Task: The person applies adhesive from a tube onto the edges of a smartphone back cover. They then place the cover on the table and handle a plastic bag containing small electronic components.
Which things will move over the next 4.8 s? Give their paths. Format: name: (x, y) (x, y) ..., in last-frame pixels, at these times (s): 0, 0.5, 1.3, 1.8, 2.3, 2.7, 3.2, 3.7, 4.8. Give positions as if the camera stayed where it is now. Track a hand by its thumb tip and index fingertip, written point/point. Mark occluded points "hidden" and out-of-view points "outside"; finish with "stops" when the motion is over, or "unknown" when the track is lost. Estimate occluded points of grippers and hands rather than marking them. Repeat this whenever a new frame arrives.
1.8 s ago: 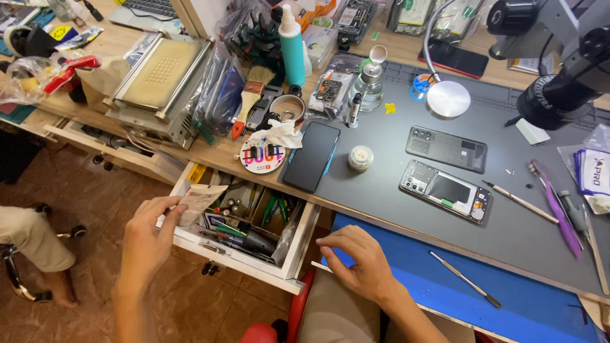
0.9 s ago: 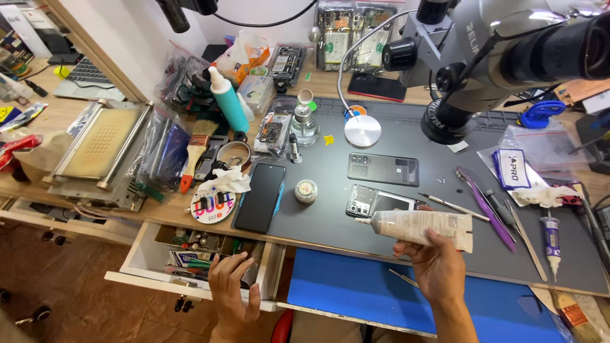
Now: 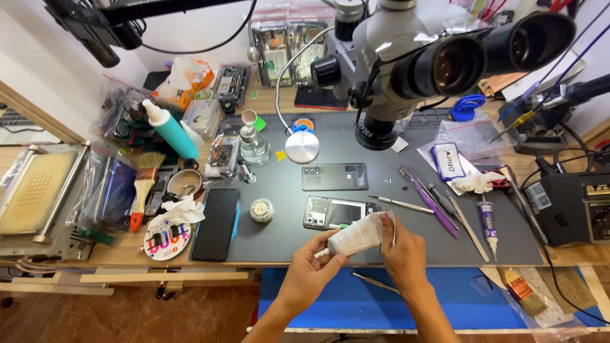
white glue tube: (360, 235) (353, 234) (371, 229) (395, 210) (423, 201) (433, 199) (435, 196) (436, 198) (418, 192)
dark phone back cover: (335, 177) (335, 177) (335, 177) (335, 177) (336, 179) (329, 162) (344, 189) (332, 183) (345, 233)
small white tube cap: (321, 253) (323, 254) (338, 240) (357, 214) (383, 196) (392, 196) (396, 191) (397, 192) (413, 165)
left hand: (344, 256)/(342, 233) (346, 254)/(343, 230) (338, 250)/(336, 238) (309, 213)/(308, 196) (301, 191)/(306, 175) (312, 188)/(301, 165) (305, 187)/(307, 195) (302, 182)/(302, 189) (310, 239)/(320, 210)
right hand: (385, 223)/(385, 215) (370, 215)/(361, 204) (375, 224)/(368, 220) (402, 208)/(396, 202) (431, 195)/(426, 194) (440, 194)/(434, 190) (441, 193)/(441, 183) (440, 193)/(437, 190) (369, 259)/(359, 216)

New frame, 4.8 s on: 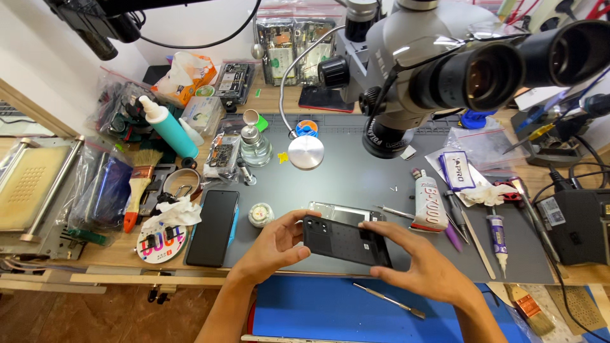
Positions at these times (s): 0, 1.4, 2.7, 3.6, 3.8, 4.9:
dark phone back cover: (346, 242) (361, 213) (319, 235) (335, 179) stops
opened smartphone body: (346, 214) (346, 214) (346, 214) (346, 214) (341, 221) (321, 209)
small white tube cap: (422, 172) (422, 172) (422, 172) (422, 172) (422, 172) (408, 171)
left hand: (309, 249)/(321, 217) (346, 266)/(351, 249) (301, 256)/(296, 201) (291, 229)/(286, 206) (289, 229)/(287, 205) (300, 235)/(305, 214)
right hand: (371, 271)/(362, 224) (376, 260)/(373, 208) (344, 266)/(348, 213) (356, 191)/(364, 169) (354, 243)/(357, 197) (416, 206)/(435, 182)

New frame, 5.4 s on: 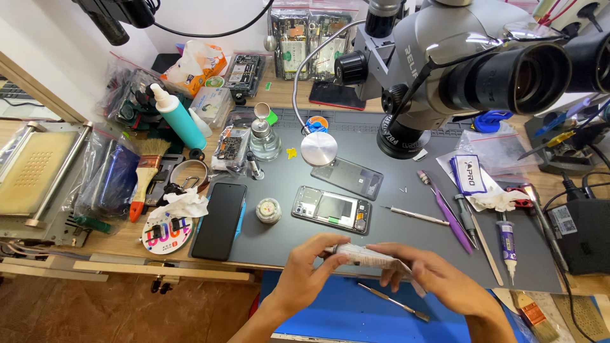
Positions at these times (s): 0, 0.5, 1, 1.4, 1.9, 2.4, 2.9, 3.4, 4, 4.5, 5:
white glue tube: (370, 257) (374, 241) (377, 239) (373, 242) (375, 240) (367, 239) (373, 236) (381, 228) (398, 218) (413, 216) (429, 216)
dark phone back cover: (347, 178) (347, 178) (347, 178) (347, 178) (347, 178) (347, 178) (347, 178) (347, 178) (347, 178) (352, 180) (381, 206)
small white tube cap: (381, 208) (334, 249) (336, 248) (335, 249) (334, 250) (328, 250) (327, 246) stops
left hand: (345, 256)/(350, 240) (356, 266)/(343, 236) (348, 265)/(340, 233) (332, 247)/(330, 269) (348, 266)/(345, 243) (338, 253)/(337, 247) (336, 252)/(337, 242) (327, 242)/(332, 228) (320, 223)/(318, 211) (335, 192)/(353, 162) (371, 225)/(380, 177)
right hand: (416, 261)/(366, 252) (389, 239)/(372, 233) (391, 232)/(374, 234) (389, 237)/(370, 234) (389, 234)/(373, 237) (379, 233)/(366, 234) (386, 228)/(372, 231) (398, 222)/(383, 224) (424, 212)/(399, 208) (436, 213)/(413, 206) (447, 217)/(439, 210)

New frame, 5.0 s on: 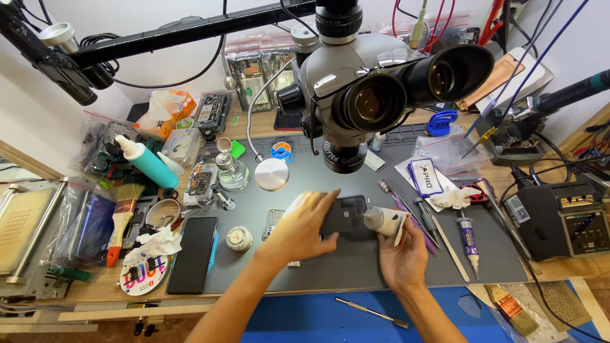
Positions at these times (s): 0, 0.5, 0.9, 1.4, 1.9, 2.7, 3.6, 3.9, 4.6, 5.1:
white glue tube: (385, 221) (370, 227) (353, 242) (346, 246) (364, 234) (319, 278) (321, 279) (322, 276) (322, 273) (325, 269)
dark phone back cover: (341, 217) (326, 240) (310, 253) (295, 244) (293, 265) (311, 271) stops
left hand: (337, 236)/(338, 190) (335, 275)/(295, 206) (314, 277)/(297, 223) (294, 255)/(285, 220) (284, 242)/(323, 242) (300, 247)/(331, 257) (302, 247)/(332, 261) stops
right hand: (408, 219)/(400, 214) (393, 221)/(385, 218) (373, 235)/(365, 232) (367, 243)/(353, 234) (375, 242)/(369, 225) (328, 281)/(324, 266) (328, 281)/(326, 268) (330, 280)/(327, 265) (329, 275)/(325, 262) (332, 270)/(328, 258)

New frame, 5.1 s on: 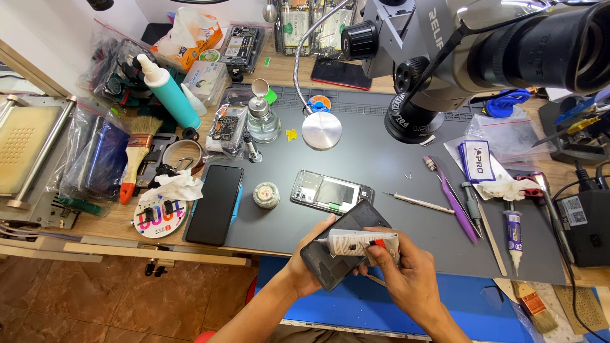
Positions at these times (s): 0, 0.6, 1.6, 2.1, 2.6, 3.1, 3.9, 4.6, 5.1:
white glue tube: (362, 243) (366, 240) (371, 233) (374, 230) (375, 229) (379, 225) (384, 221) (389, 218) (392, 214)
right hand: (371, 246)/(365, 232) (376, 243)/(371, 230) (381, 237)/(377, 226) (384, 233)/(379, 222) (386, 232)/(381, 221) (391, 229)/(386, 217) (395, 225)/(390, 215) (399, 221)/(397, 223) (403, 218)/(402, 221)

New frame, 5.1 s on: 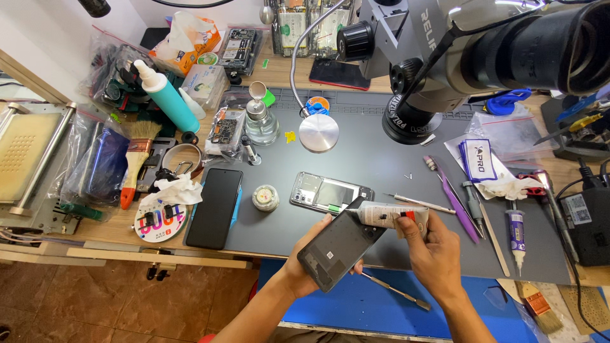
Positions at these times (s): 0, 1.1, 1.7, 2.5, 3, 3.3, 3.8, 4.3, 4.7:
white glue tube: (393, 215) (400, 210) stops
dark phone back cover: (341, 246) (342, 247) (342, 247) (343, 246) (342, 244) (340, 242) (336, 239) (333, 236) (331, 234)
left hand: (330, 215)/(367, 239) (331, 216)/(368, 240) (330, 216)/(367, 239) (330, 216)/(368, 241) (330, 217)/(368, 241) (328, 215)/(367, 237) (324, 213)/(362, 231) (321, 211)/(359, 229) (317, 209)/(355, 225)
right hand: (403, 220)/(402, 222) (410, 213)/(407, 208) (411, 212)/(409, 207) (415, 209)/(412, 205) (414, 209)/(413, 205) (414, 210)/(412, 205) (413, 210)/(413, 206) (413, 210)/(412, 211) (413, 211)/(413, 214)

